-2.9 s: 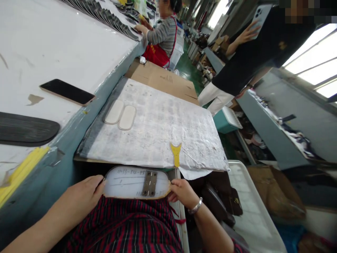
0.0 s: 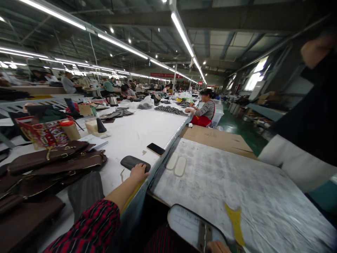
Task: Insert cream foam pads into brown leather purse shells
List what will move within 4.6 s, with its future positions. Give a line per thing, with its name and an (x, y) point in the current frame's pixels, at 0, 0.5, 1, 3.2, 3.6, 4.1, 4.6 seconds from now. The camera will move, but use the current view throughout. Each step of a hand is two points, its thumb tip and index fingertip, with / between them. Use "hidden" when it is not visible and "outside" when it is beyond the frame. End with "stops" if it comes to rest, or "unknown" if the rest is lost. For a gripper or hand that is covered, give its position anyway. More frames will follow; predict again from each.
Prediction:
brown leather purse shell with hinged plastic form: hidden (192, 229) (192, 229) (192, 229) (192, 229) (192, 229) (198, 233)
cream oval foam pad: (180, 166) (180, 166) (180, 166) (183, 164) (198, 186) (209, 215) (242, 220)
oval brown leather panel with dark grey backing: (135, 164) (138, 165) (134, 168) (126, 175) stops
left hand: (150, 174)/(151, 170) (143, 178)/(144, 176) (137, 156)/(136, 156) (181, 168)/(182, 164) (187, 168)/(189, 170) (183, 183)/(188, 187) (178, 222)/(174, 209)

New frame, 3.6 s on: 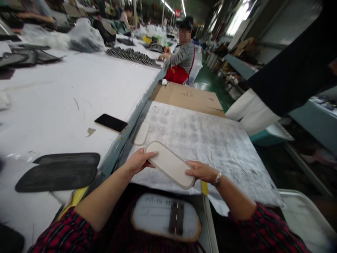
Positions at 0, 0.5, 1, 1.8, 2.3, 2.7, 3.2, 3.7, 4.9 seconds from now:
brown leather purse shell with hinged plastic form: (166, 217) (166, 217) (168, 224) (173, 226) (167, 228) (166, 226) (164, 225) (162, 220) (163, 221)
cream oval foam pad: (170, 164) (185, 222) (220, 207) (181, 241) (168, 227) (167, 227) (164, 224) (164, 218) (165, 222)
left hand: (155, 152)/(158, 151) (139, 202)/(153, 192) (142, 230)/(139, 206) (146, 201)/(146, 201) (146, 222)/(142, 202) (144, 222)/(142, 202) outside/(174, 236) outside/(193, 223) (176, 243)/(192, 229)
right hand: (186, 173)/(180, 170) outside/(204, 201) (246, 234)/(211, 213) outside/(193, 223) outside/(180, 211) outside/(177, 211) outside/(178, 208) (227, 224)/(215, 199) (203, 230)/(207, 239)

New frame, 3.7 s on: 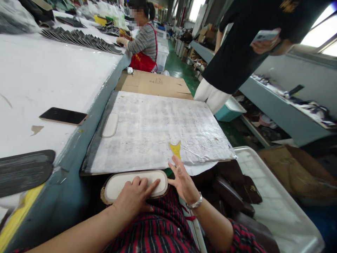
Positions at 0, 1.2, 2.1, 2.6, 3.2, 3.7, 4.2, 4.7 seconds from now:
brown leather purse shell with hinged plastic form: (135, 188) (135, 188) (144, 188) (140, 192) (139, 191) (139, 198) (143, 198) (145, 197)
left hand: (151, 211)/(160, 181) (147, 199)/(160, 185) (137, 210)/(135, 178) (112, 184)/(105, 189) (141, 177)/(150, 167) (138, 182)/(149, 172) (119, 180)/(129, 172) (117, 185)/(127, 177)
right hand: (179, 167)/(174, 157) (169, 184)/(173, 188) (164, 181)/(170, 185) (164, 181)/(170, 184) (161, 159)/(154, 168) (152, 173)/(144, 174) (128, 171)/(125, 180) (128, 173)/(120, 178)

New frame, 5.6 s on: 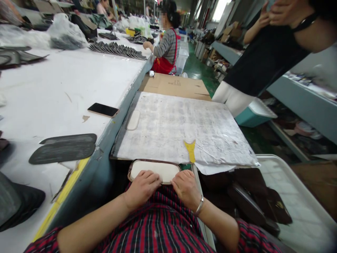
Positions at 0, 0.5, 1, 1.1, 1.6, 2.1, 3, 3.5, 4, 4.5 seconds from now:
yellow Y-shaped plastic tool: (191, 151) (191, 151) (191, 151) (191, 151) (191, 151) (191, 151) (196, 166) (188, 170) (191, 178) (186, 180)
left hand: (159, 187)/(164, 182) (160, 188)/(163, 182) (137, 177)/(138, 157) (135, 187)/(137, 173) (137, 176)/(136, 165) (164, 188)/(167, 160) (159, 184)/(166, 161) (170, 190)/(176, 157) (171, 183)/(177, 162) (173, 189)/(179, 158)
right hand: (172, 182)/(174, 185) (174, 186)/(174, 190) (167, 183)/(170, 162) (159, 190)/(161, 158) (139, 184)/(140, 154) (193, 149)/(196, 150) (196, 156)/(193, 165) (183, 159)/(185, 164) (184, 165)/(187, 171) (184, 167)/(184, 173)

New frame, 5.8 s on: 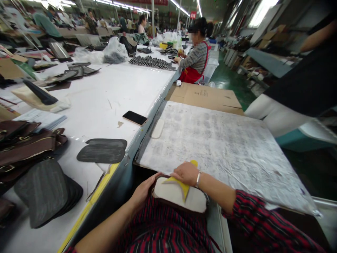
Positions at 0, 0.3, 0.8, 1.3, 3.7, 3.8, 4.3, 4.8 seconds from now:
brown leather purse shell with hinged plastic form: (180, 196) (179, 199) (172, 204) (177, 210) (174, 180) (174, 180) hidden hidden
cream oval foam pad: (180, 195) (179, 197) (172, 204) (176, 209) (175, 179) (175, 179) hidden hidden
yellow Y-shaped plastic tool: (184, 181) (208, 223) (154, 215) (150, 218) (212, 170) stops
oval brown leather panel with dark grey backing: (101, 153) (101, 153) (101, 153) (101, 153) (167, 192) (182, 200) (185, 200) (186, 200)
left hand: (157, 178)/(162, 173) (159, 178)/(163, 174) (140, 174)/(162, 176) (173, 184)/(166, 180) (132, 181)/(134, 185) (147, 188)/(144, 200) (157, 183)/(152, 191) (157, 183)/(152, 190)
right hand: (173, 174)/(178, 178) (203, 216)/(203, 218) (149, 205)/(151, 213) (150, 208)/(152, 209) (187, 210)/(184, 205) (199, 207)/(193, 203) (202, 196)/(199, 196) (200, 193)/(199, 199)

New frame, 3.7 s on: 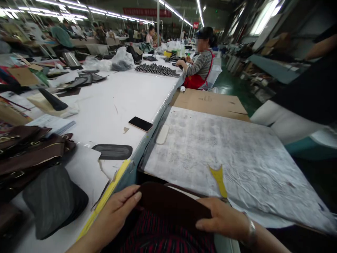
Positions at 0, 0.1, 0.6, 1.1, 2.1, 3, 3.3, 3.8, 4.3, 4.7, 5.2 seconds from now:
oval brown leather panel with dark grey backing: (174, 204) (189, 211) (192, 207) (193, 208) (191, 207) (184, 203) (184, 204) (186, 203) (188, 204) (185, 205) (185, 205)
left hand: (140, 193)/(142, 197) (156, 201)/(152, 213) (164, 194)/(159, 202) (164, 193)/(159, 202) (166, 202)/(179, 194) (196, 222)/(202, 210) (207, 224)/(213, 209) (210, 228)/(219, 226) (204, 234)/(218, 231) (174, 207)/(161, 182) (174, 207)/(162, 184)
right hand: (199, 228)/(195, 222) (211, 224)/(204, 218) (212, 210)/(208, 210) (210, 207)/(208, 213) (211, 209)/(211, 216) (221, 216)/(223, 231) (222, 216)/(224, 230) (225, 214)/(227, 230) (223, 219)/(225, 223) (205, 226)/(207, 195) (205, 217)/(201, 195)

